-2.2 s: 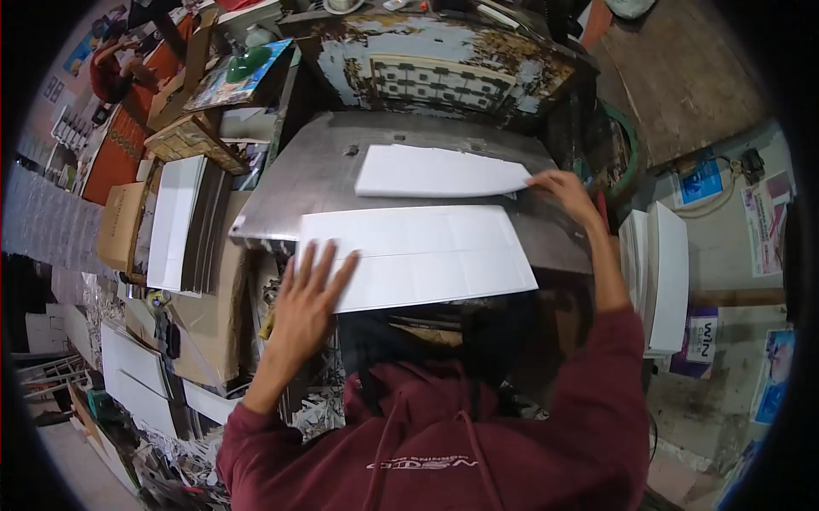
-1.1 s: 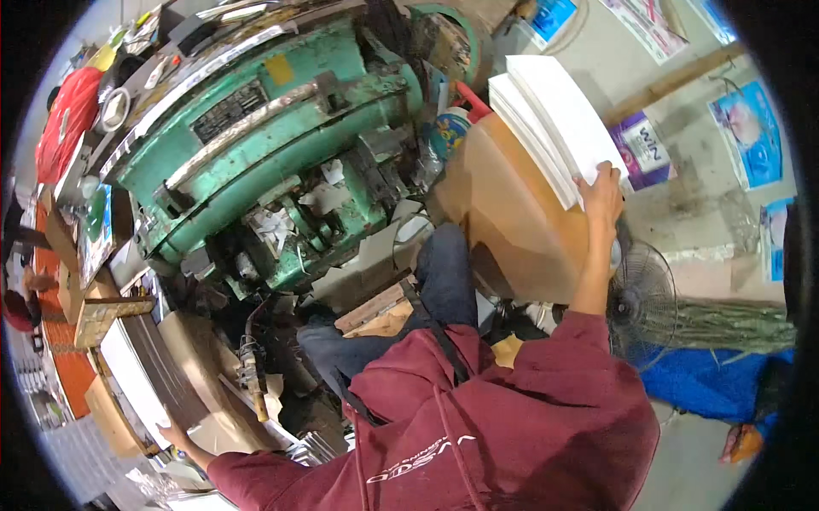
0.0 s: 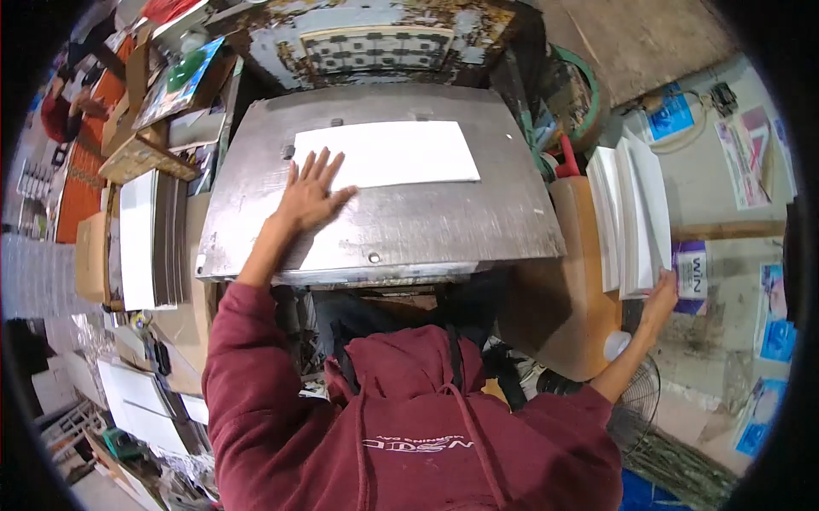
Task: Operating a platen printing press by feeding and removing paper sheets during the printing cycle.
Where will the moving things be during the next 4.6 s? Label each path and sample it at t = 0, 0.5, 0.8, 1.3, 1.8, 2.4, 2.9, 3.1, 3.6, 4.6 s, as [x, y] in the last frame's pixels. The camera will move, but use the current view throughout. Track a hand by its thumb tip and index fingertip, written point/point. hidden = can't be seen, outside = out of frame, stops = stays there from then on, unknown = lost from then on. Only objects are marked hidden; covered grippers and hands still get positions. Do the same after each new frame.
white paper sheet: [386, 153] [150, 232] [128, 248] [129, 239] stops
white paper sheet: [653, 211] [637, 213] [635, 216] [645, 223] [546, 206] [393, 138] [358, 149] [363, 118] hidden hidden
white paper sheet: hidden hidden hidden hidden [635, 232] [635, 232] [635, 232] [635, 232] [635, 232] [646, 182]
left hand: [355, 195]/[339, 156] [151, 318]/[142, 271] [154, 289]/[121, 289] [144, 281]/[116, 288] [387, 211]/[351, 93] [333, 173]/[338, 141] [277, 239]/[251, 214] [261, 243]/[237, 219] [290, 224]/[285, 202] [352, 124]/[352, 84]
right hand: [662, 275]/[661, 273] [667, 287]/[672, 277] [671, 286]/[674, 277] [677, 295]/[677, 286] [698, 219]/[694, 207] [535, 176]/[530, 167] [454, 158]/[452, 143] [497, 87]/[497, 74] [635, 258]/[655, 258] [657, 259]/[658, 252]

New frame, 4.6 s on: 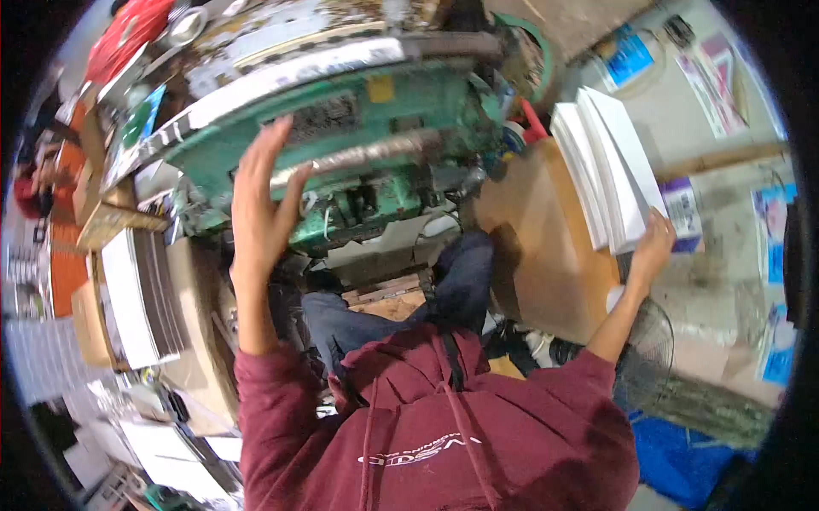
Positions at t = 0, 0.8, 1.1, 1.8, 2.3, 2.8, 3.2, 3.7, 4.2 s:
white paper sheet: hidden [340, 315] [106, 297] [127, 302] [122, 317] [122, 317] [122, 317] [122, 317] hidden
white paper sheet: [626, 153] [332, 168] [318, 123] hidden hidden hidden [336, 199] [127, 294] [126, 303]
white paper sheet: hidden [620, 169] [620, 169] [620, 169] [617, 166] [625, 160] [434, 133] [319, 116] hidden
left hand: [298, 166]/[286, 126] [275, 353]/[284, 308] [137, 391]/[111, 364] [152, 315]/[133, 333] [235, 230]/[214, 202] [274, 143]/[254, 103] [322, 254]/[295, 211] [147, 390]/[126, 352] [160, 350]/[143, 344]
right hand: [652, 218]/[653, 209] [438, 172]/[426, 161] [424, 91]/[419, 68] [623, 236]/[643, 232] [636, 232]/[643, 230] [652, 221]/[653, 216] [566, 166]/[557, 157] [421, 94]/[412, 75] [611, 197]/[631, 189]

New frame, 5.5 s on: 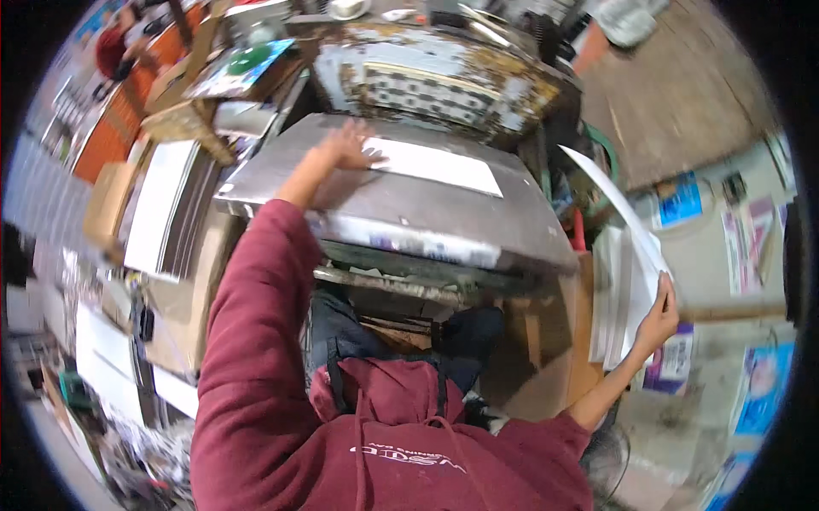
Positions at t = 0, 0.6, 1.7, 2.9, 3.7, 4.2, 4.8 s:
white paper sheet: [433, 165] [300, 248] [162, 206] [165, 211] hidden hidden hidden
white paper sheet: [623, 211] [409, 179] hidden [420, 224] [141, 184] [159, 206] [159, 210]
white paper sheet: [644, 294] [644, 294] [644, 294] [577, 228] hidden hidden hidden
left hand: [386, 163]/[371, 135] [198, 304]/[217, 259] [179, 223]/[149, 206] [380, 270]/[376, 218] [143, 255]/[131, 233] [162, 252]/[131, 259] [307, 168]/[294, 124]
right hand: [661, 285]/[662, 275] [493, 218]/[489, 201] [617, 356]/[627, 354] [640, 316]/[636, 306] [558, 142]/[572, 126] [614, 347]/[631, 354] [622, 353]/[628, 353]

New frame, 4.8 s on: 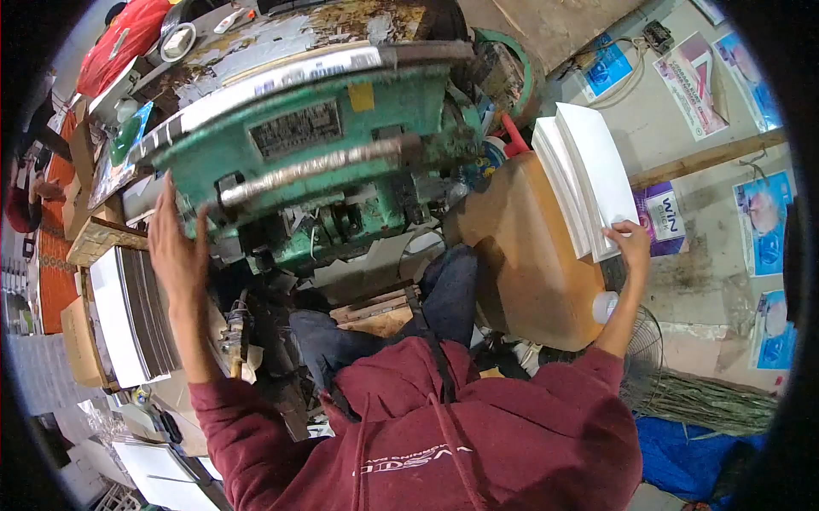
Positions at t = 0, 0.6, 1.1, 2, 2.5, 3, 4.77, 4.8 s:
white paper sheet: hidden [328, 185] [214, 289] [119, 315] [117, 317] [110, 329] hidden hidden
white paper sheet: [598, 169] [522, 119] [303, 146] hidden hidden [309, 160] [111, 325] [113, 323]
white paper sheet: hidden [592, 188] [592, 188] [592, 188] [597, 171] [580, 130] hidden hidden
left hand: [201, 210]/[169, 178] [311, 237]/[286, 197] [180, 393]/[173, 336] [141, 360]/[146, 376] [141, 349]/[131, 375] [220, 203]/[200, 173] [145, 366]/[128, 361] [146, 364]/[130, 357]
right hand: [609, 230]/[615, 227] [634, 194]/[627, 186] [393, 121]/[397, 105] [600, 229]/[618, 226] [615, 237]/[621, 236] [653, 186]/[649, 178] [612, 231]/[623, 228] [613, 231]/[623, 228]

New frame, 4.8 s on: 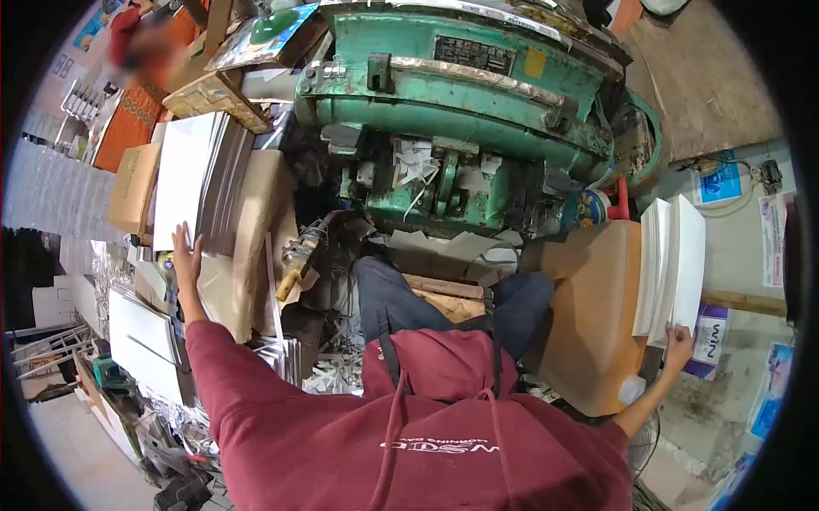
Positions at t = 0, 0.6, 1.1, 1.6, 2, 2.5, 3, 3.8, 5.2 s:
white paper sheet: hidden [472, 105] [459, 243] [172, 169] [188, 178] [190, 177] [190, 177] [190, 177] hidden
white paper sheet: [686, 266] [716, 255] [478, 163] hidden hidden hidden hidden [438, 239] [186, 177]
white paper sheet: hidden [687, 270] [687, 270] [687, 270] [687, 270] [691, 260] [697, 263] [689, 266] [648, 286]
left hand: [194, 234]/[180, 220] [262, 133]/[248, 108] [391, 285]/[413, 237] [158, 239]/[155, 207] [195, 224]/[180, 216] [253, 158]/[239, 134] [426, 99]/[438, 61] [350, 272]/[380, 224] [523, 243]/[569, 163]
right hand: [668, 326]/[676, 328] [718, 311]/[721, 303] [562, 210]/[555, 201] [602, 145]/[601, 122] [672, 290]/[686, 295] [671, 321]/[673, 324] [674, 322]/[676, 323] [679, 332]/[688, 314] [681, 256]/[678, 237]

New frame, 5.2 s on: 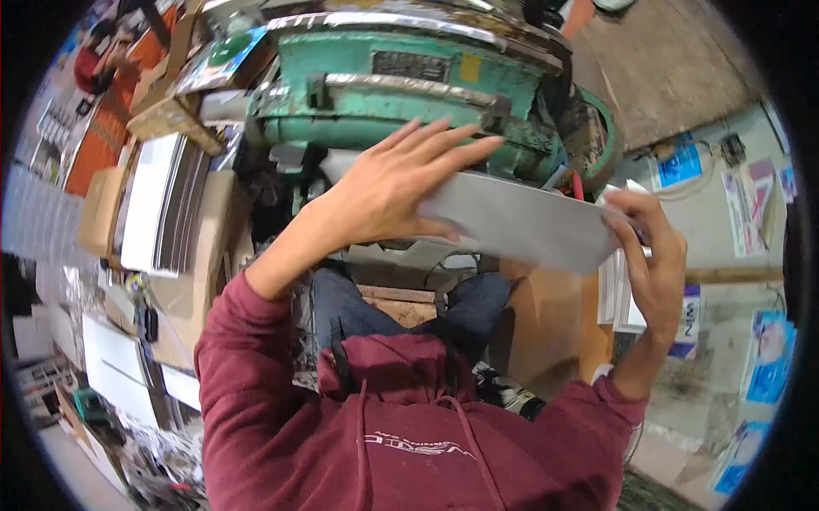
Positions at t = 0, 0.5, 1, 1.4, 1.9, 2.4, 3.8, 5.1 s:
white paper sheet: [512, 217] [465, 151] [421, 169] [419, 128] hidden hidden [286, 194] [148, 178]
white paper sheet: hidden [639, 241] [639, 241] [639, 241] [639, 241] [669, 248] [409, 131] hidden
left hand: [445, 231]/[480, 146] [287, 167]/[316, 141] [341, 214]/[321, 177] [319, 236]/[302, 207] [365, 223]/[368, 199] [386, 229]/[392, 204] [173, 274]/[177, 227] [214, 179]/[201, 153]
right hand: [621, 224]/[614, 204] [635, 201]/[629, 180] [512, 218]/[511, 205] [533, 162]/[541, 139] [625, 314]/[639, 315] [636, 314]/[642, 311] [497, 167]/[509, 143] [642, 306]/[645, 309]

